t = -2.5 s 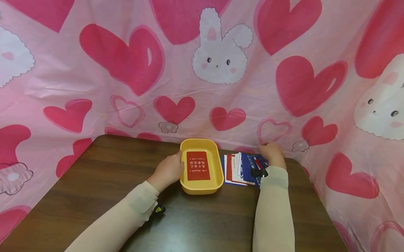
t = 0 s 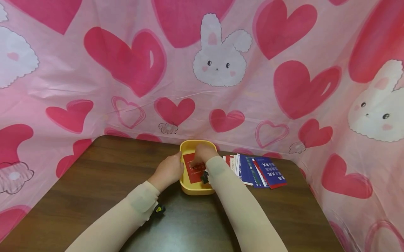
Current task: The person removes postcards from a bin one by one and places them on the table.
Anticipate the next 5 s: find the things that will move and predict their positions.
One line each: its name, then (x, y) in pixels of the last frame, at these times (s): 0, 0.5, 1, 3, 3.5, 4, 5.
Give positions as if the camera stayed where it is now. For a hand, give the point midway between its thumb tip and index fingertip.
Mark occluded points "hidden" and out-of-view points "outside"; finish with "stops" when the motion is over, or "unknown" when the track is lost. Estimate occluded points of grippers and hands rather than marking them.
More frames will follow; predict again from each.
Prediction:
red "Be Myself" postcard: (196, 167) (199, 165) (210, 153) hidden hidden (270, 170) (270, 170)
right hand: (192, 164) (198, 157) (209, 139) unknown

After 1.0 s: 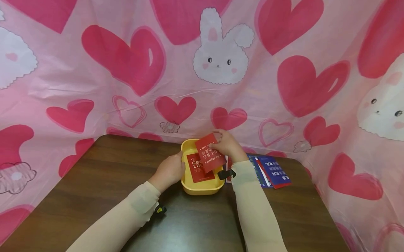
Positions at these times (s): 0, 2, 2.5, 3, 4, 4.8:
red "Be Myself" postcard: (210, 153) hidden hidden (272, 172) stops

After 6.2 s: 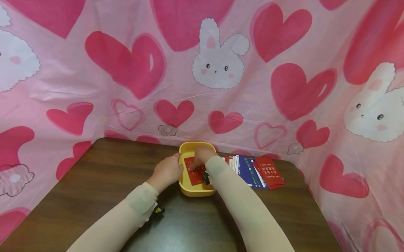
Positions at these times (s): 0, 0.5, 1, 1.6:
red "Good Luck" postcard: (197, 171) (197, 171) (198, 166) (211, 149)
right hand: (192, 168) (191, 168) (196, 158) (210, 137)

